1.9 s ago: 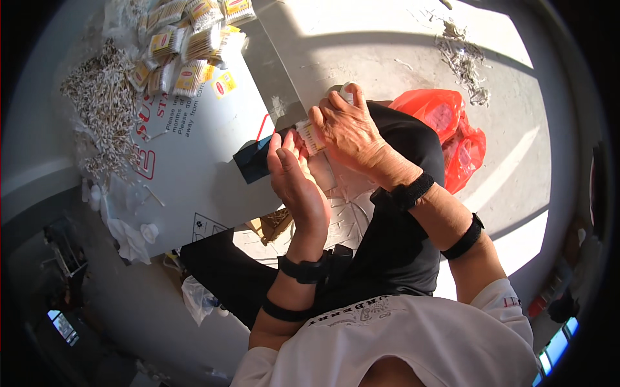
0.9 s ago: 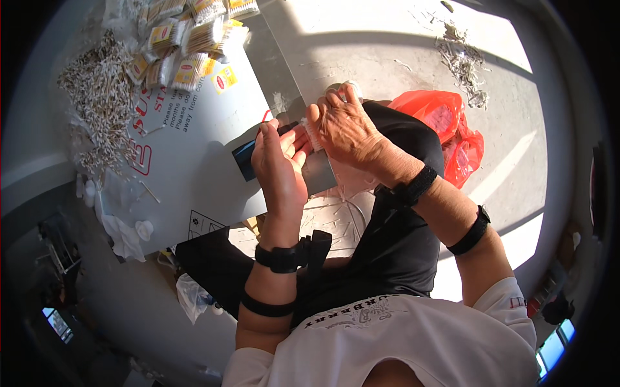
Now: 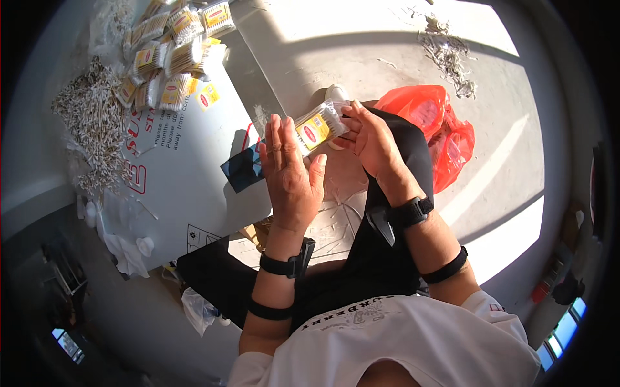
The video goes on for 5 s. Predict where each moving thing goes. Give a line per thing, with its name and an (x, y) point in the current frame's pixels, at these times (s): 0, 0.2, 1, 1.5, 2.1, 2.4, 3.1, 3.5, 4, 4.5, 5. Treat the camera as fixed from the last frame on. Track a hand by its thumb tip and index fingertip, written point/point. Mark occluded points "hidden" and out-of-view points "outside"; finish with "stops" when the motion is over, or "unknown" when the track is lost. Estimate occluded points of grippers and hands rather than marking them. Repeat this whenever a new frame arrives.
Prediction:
clear packet of cotton swabs with yellow label: (316, 129) (319, 126) (309, 134) (301, 137) (323, 125) (343, 127) (328, 217) (324, 233) (321, 243) (322, 244) (330, 243)
right hand: (350, 110)/(343, 101) (320, 94)/(325, 118) (325, 109)/(316, 110) (304, 108)/(317, 117) (338, 92)/(339, 104) (347, 97)/(337, 111) (294, 186)/(280, 195) (289, 203)/(286, 215) (285, 213)/(289, 230) (281, 211)/(283, 227) (288, 212)/(292, 229)

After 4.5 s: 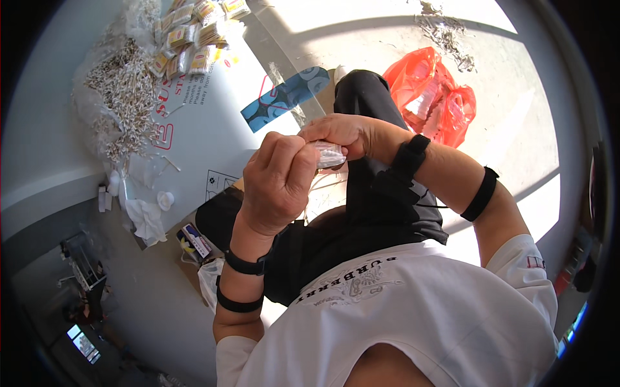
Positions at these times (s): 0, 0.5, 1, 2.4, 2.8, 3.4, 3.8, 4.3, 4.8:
clear packet of cotton swabs with yellow label: (328, 155) (335, 153) (302, 123) (285, 122) (288, 123) (283, 124) (284, 125) (287, 124) (295, 124)
left hand: (313, 156)/(312, 153) (329, 158)/(328, 145) (300, 129)/(291, 128) (275, 120)/(276, 118) (278, 120)/(278, 116) (268, 125)/(268, 123) (272, 122)/(271, 120) (274, 125)/(273, 125) (282, 123)/(281, 120)
right hand: (292, 137)/(294, 153) (298, 139)/(302, 154) (302, 98)/(290, 108) (289, 115)/(294, 108) (290, 116)/(287, 111) (289, 113)/(290, 110) (286, 115)/(286, 111) (296, 120)/(298, 115) (296, 118)/(296, 114)

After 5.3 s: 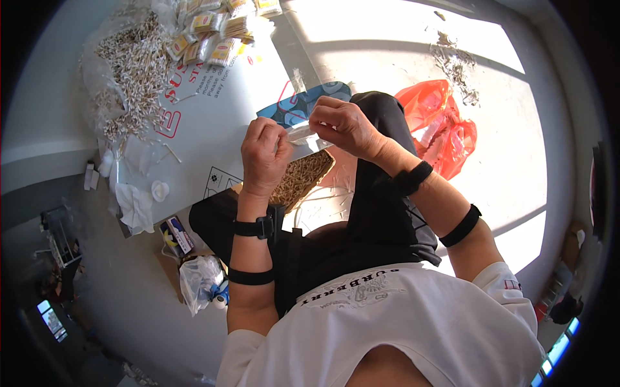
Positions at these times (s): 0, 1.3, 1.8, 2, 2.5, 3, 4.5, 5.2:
clear packet of cotton swabs with yellow label: (300, 134) (295, 127) (295, 127) (297, 124) (296, 127) (300, 124) (304, 129) (294, 122)
left hand: (282, 135)/(282, 135) (282, 128)/(281, 124) (285, 126)/(283, 126) (286, 122)/(284, 122) (285, 125)/(283, 124) (296, 122)/(291, 119) (293, 126)/(294, 125) (290, 154)/(289, 149)
right hand: (315, 128)/(318, 125) (305, 117)/(309, 116) (305, 118)/(308, 116) (302, 120)/(306, 116) (304, 121)/(310, 115) (313, 119)/(317, 115) (306, 126)/(310, 120) (312, 149)/(309, 140)

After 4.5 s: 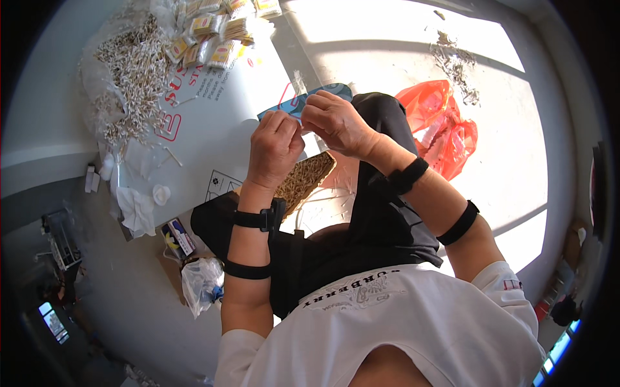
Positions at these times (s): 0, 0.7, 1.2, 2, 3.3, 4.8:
clear packet of cotton swabs with yellow label: (305, 133) (295, 125) (297, 121) (309, 128) (302, 140) (294, 126)
left hand: (294, 129)/(295, 128) (291, 157)/(290, 152) (309, 158)/(302, 125) (314, 88)/(292, 65) (285, 131)/(287, 128) (291, 142)/(280, 122)
right hand: (307, 129)/(310, 123) (313, 152)/(310, 142) (313, 156)/(305, 141) (315, 163)/(312, 151) (304, 130)/(309, 124) (309, 151)/(312, 146)

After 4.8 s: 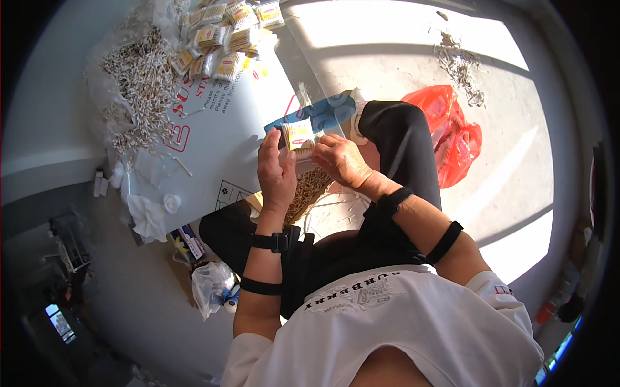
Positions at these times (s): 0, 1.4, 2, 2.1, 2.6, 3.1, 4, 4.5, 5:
clear packet of cotton swabs with yellow label: (299, 136) (301, 175) (305, 179) (305, 179) (305, 177) (300, 175) (294, 136) (287, 141) (272, 144)
left hand: (297, 153)/(285, 133) (319, 178)/(305, 157) (326, 183)/(312, 164) (326, 183)/(312, 165) (326, 182)/(312, 163) (321, 176)/(309, 161) (282, 140)/(270, 129) (269, 152)/(275, 161) (244, 165)/(247, 168)
right hand: (315, 161)/(317, 156) (317, 184)/(315, 171) (316, 186)/(315, 172) (315, 186)/(314, 172) (316, 184)/(315, 171) (315, 185)/(314, 174) (294, 162)/(301, 163) (280, 166)/(288, 167) (276, 137)/(273, 133)

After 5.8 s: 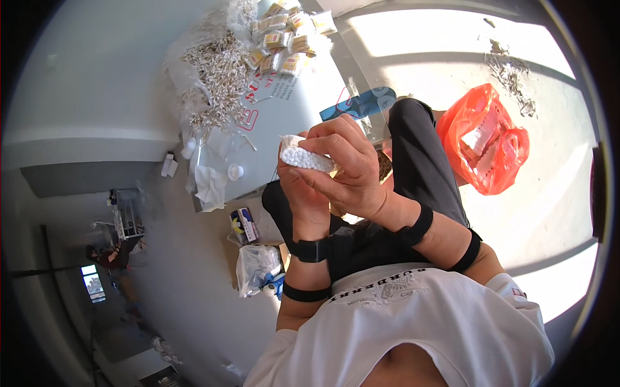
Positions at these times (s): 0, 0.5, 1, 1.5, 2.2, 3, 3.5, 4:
clear packet of cotton swabs with yellow label: (305, 157) (299, 164) (300, 165) (301, 166) (306, 158) (310, 147) (311, 142) (307, 142)
left hand: (289, 144)/(304, 135) (285, 155)/(300, 145) (285, 156)/(298, 146) (285, 159)/(299, 147) (299, 159)/(310, 144) (300, 151)/(309, 153) (298, 154)/(304, 152) (285, 158)/(291, 157)
right hand: (298, 174)/(305, 147) (292, 180)/(298, 157) (289, 182)/(299, 161) (292, 180)/(299, 160) (293, 168)/(300, 151) (297, 158)/(303, 140) (296, 155)/(307, 137) (311, 141)/(319, 132)

